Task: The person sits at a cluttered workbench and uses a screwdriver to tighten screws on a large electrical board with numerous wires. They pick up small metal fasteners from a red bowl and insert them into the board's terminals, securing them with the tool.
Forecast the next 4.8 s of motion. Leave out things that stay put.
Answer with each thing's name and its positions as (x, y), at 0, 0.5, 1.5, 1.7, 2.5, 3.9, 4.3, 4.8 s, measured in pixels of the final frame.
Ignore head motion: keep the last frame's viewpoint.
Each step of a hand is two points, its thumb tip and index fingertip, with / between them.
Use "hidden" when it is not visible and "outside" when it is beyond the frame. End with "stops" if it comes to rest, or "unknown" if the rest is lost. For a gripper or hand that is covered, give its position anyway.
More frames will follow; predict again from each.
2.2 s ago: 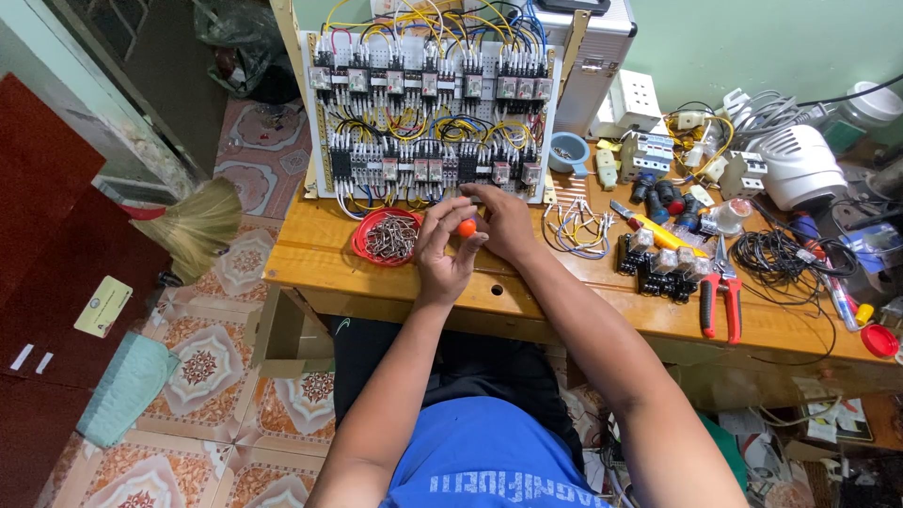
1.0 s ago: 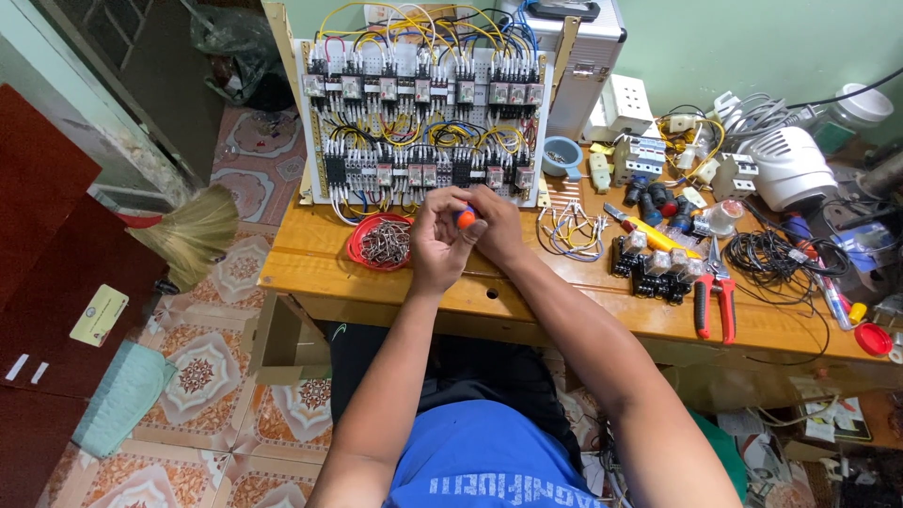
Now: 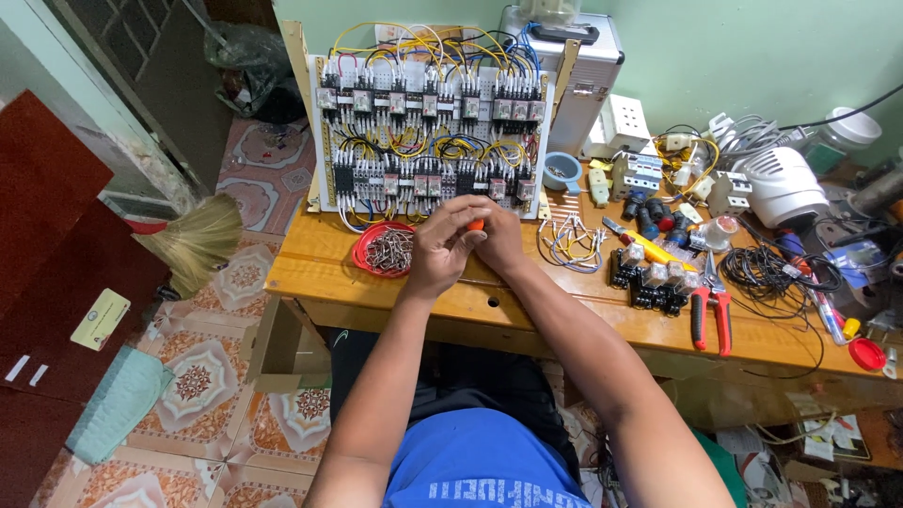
orange and blue screwdriver: (474, 223) (463, 219) (473, 224) (463, 222) (448, 215) hidden (470, 230) hidden
left hand: (489, 232)/(491, 211) (483, 220)/(456, 212) (481, 227)/(483, 209) (482, 226)/(472, 212) (461, 220)/(440, 206) (449, 213)/(449, 203) (454, 222)/(457, 202) (449, 196)/(459, 169)
right hand: (462, 220)/(466, 212) (463, 211)/(453, 200) (466, 209)/(455, 204) (461, 223)/(459, 196) (455, 228)/(467, 231) (473, 228)/(465, 220) (456, 227)/(459, 217) (462, 218)/(469, 208)

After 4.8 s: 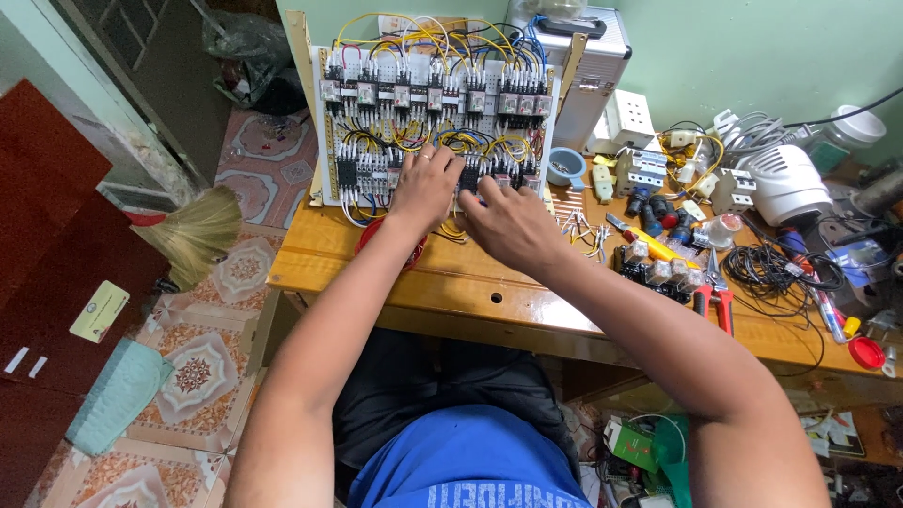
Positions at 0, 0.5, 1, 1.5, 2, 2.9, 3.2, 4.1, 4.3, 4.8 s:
left hand: (451, 192)/(461, 165) (458, 162)/(457, 161) (462, 161)/(459, 162) (456, 162)/(454, 164) (457, 158)/(455, 163) (459, 157)/(454, 161) (460, 152)/(454, 159) (456, 164)/(455, 161) (449, 175)/(453, 157) (462, 195)/(458, 185)
right hand: (464, 215)/(472, 205) (464, 220)/(453, 206) (465, 229)/(463, 218) (463, 221)/(460, 209) (462, 214)/(463, 217) (543, 232)/(546, 236) (533, 236)/(539, 239) stops

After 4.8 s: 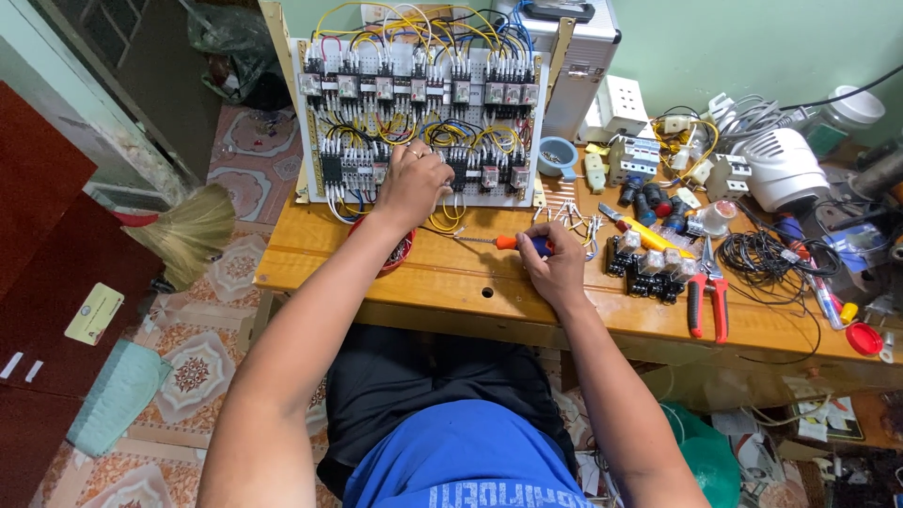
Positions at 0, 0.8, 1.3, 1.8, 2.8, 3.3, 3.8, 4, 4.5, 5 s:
orange and blue screwdriver: (519, 243) (517, 245) (505, 257) stops
left hand: (452, 189)/(448, 179) (510, 161)/(512, 166) (482, 249)/(483, 233) (464, 243)/(461, 223) (478, 233)/(474, 235) (482, 241)/(475, 241) stops
right hand: (522, 234)/(528, 237) (518, 236)/(525, 238) (498, 258)/(505, 251) (475, 239)/(474, 211) (492, 219)/(498, 189) (501, 189)/(507, 161) (500, 185)/(504, 160) (502, 188)/(505, 161) (500, 182)/(506, 157) (503, 192)/(507, 169)

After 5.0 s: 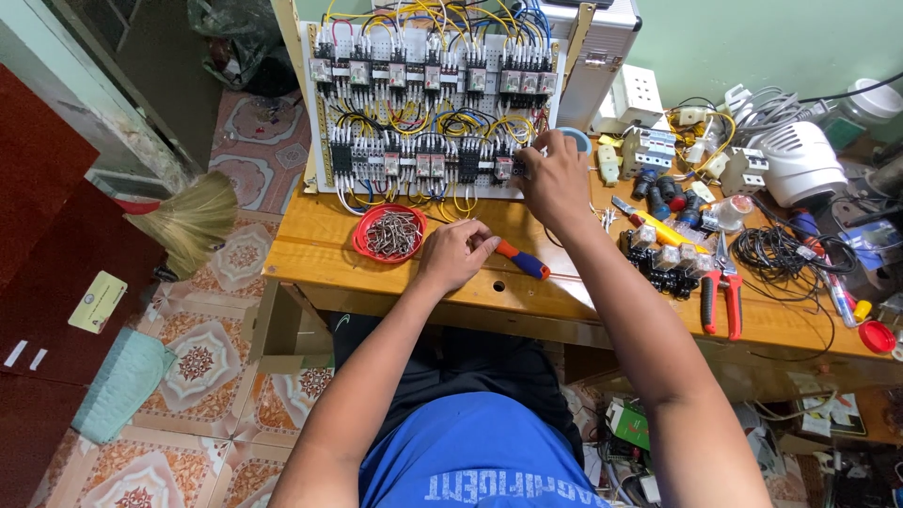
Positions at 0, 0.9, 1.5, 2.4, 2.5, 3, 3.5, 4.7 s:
orange and blue screwdriver: (516, 255) (516, 255) (516, 255) (535, 238) (520, 234) (453, 190) (442, 203) (455, 177)
left hand: (496, 240)/(489, 241) (496, 244)/(488, 242) (453, 227)/(447, 210) (433, 238)/(407, 216) (479, 267)/(458, 221) (459, 204)/(451, 171) (446, 216)/(443, 190) (452, 195)/(473, 186)
right hand: (517, 185)/(522, 161) (513, 167)/(517, 158) (535, 237)/(544, 225) (532, 243)/(555, 226) (511, 241)/(535, 221) (482, 200)/(480, 179) (458, 226)/(458, 211) (459, 225)/(462, 210)

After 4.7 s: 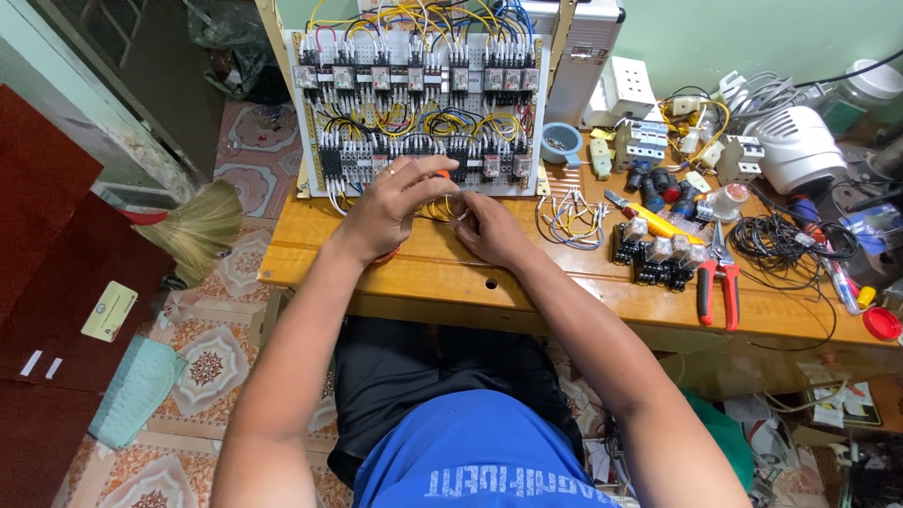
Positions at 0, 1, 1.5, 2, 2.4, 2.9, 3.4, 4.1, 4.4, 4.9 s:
short yellow jumper wire: hidden (449, 216) (470, 212) (564, 214) hidden hidden hidden hidden hidden hidden
short yellow jumper wire: hidden hidden (460, 223) (460, 223) (460, 223) (451, 217) (446, 214) (459, 213) (465, 212) (475, 212)
left hand: (440, 195)/(460, 185) (433, 181)/(447, 160) (450, 178)/(444, 156) (452, 170)/(441, 160) (445, 177)/(454, 153) (412, 196)/(428, 178) (456, 208)/(452, 202) (451, 205)/(452, 203) (446, 198)/(452, 196) (449, 191)/(450, 203)
right hand: (453, 224)/(456, 209) (454, 223)/(452, 216) (493, 237)/(492, 229) (573, 220)/(575, 204) (497, 208)/(489, 176) (436, 187)/(431, 176) (459, 186)/(428, 163) (441, 189)/(445, 179) (449, 190)/(445, 182) (452, 178)/(451, 168)

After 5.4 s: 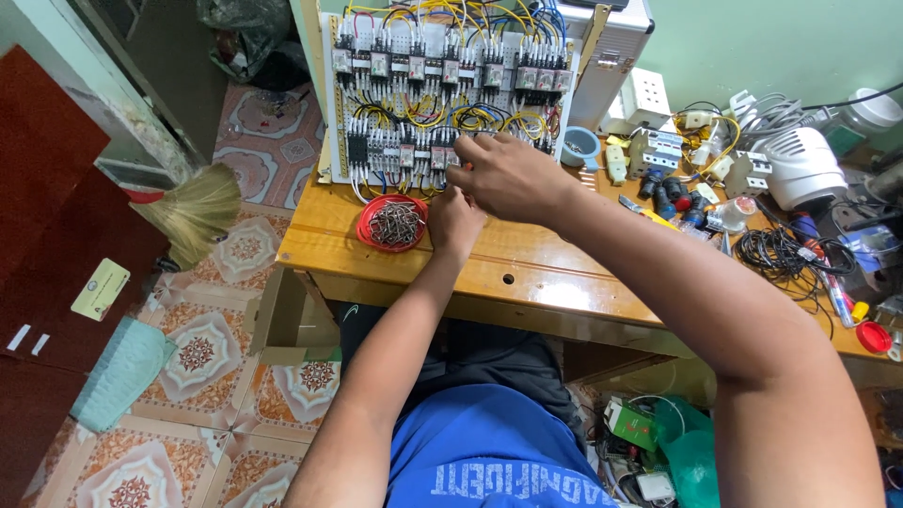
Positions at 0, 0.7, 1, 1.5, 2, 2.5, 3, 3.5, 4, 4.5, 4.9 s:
orange and blue screwdriver: hidden hidden hidden hidden hidden hidden hidden hidden (580, 224) (618, 187) hidden
red bowl of metal fasteners: (392, 224) (392, 224) (392, 224) (392, 224) (392, 224) (400, 219) (402, 219) (410, 217) (417, 220) (509, 244) (504, 249)
left hand: (466, 197)/(469, 202) (471, 201)/(471, 206) (474, 212)/(477, 215) (561, 215)/(551, 217) (548, 240)/(539, 231) (421, 215)/(377, 185) (427, 233)/(383, 186) (427, 246)/(395, 184) (432, 246)/(395, 195) (521, 274)/(495, 214) (515, 279)/(493, 221)
right hand: (468, 182)/(459, 176) (453, 195)/(445, 170) (469, 197)/(452, 169) (459, 172)/(457, 163) (465, 174)/(463, 159) (469, 172)/(455, 153) (471, 172)/(445, 152) (472, 177)/(466, 170) (567, 228)/(586, 203) (602, 195)/(609, 181) (585, 163)/(594, 154)

